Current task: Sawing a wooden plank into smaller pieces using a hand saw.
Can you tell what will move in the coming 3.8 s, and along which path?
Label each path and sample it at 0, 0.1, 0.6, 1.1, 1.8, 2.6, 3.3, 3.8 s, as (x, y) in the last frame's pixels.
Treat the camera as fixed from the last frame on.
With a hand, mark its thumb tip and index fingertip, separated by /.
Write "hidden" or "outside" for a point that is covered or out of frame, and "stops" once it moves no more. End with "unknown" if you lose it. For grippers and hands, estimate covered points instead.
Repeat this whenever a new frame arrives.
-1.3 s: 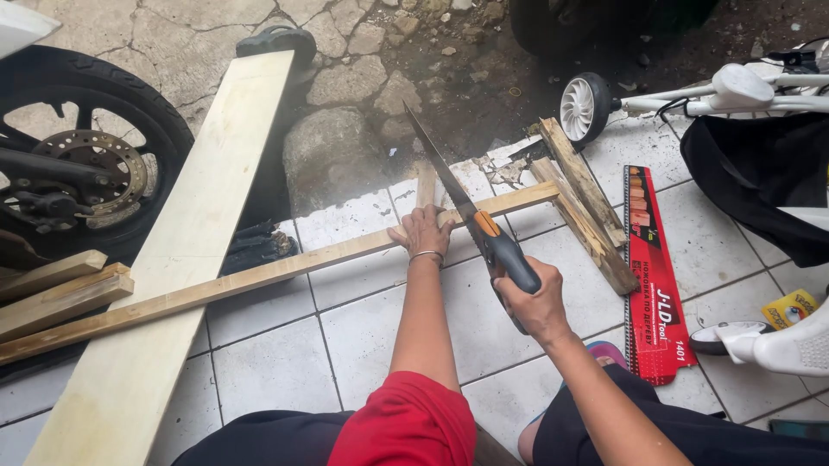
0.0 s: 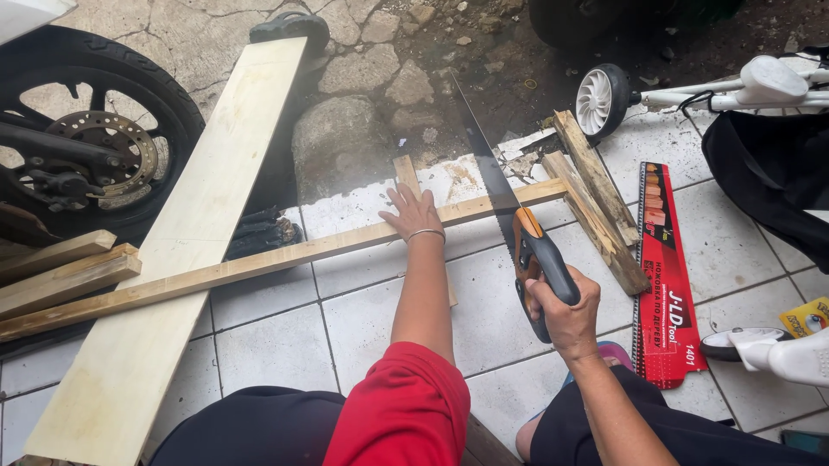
hand saw with black and orange handle: (516, 217) (511, 217) (508, 217) (503, 213) (480, 214) (496, 247) (478, 192) (477, 184)
left hand: (426, 207)/(423, 197) (428, 213)/(424, 196) (455, 225)/(441, 207) (470, 215)/(442, 185) (456, 208)/(437, 205) (462, 203)/(436, 202) stops
right hand: (532, 282)/(536, 291) (529, 282)/(534, 290) (524, 280)/(530, 292) (523, 281)/(528, 291) (499, 280)/(501, 286) (513, 309)/(512, 303) (493, 245)/(494, 249) (491, 236)/(494, 245)

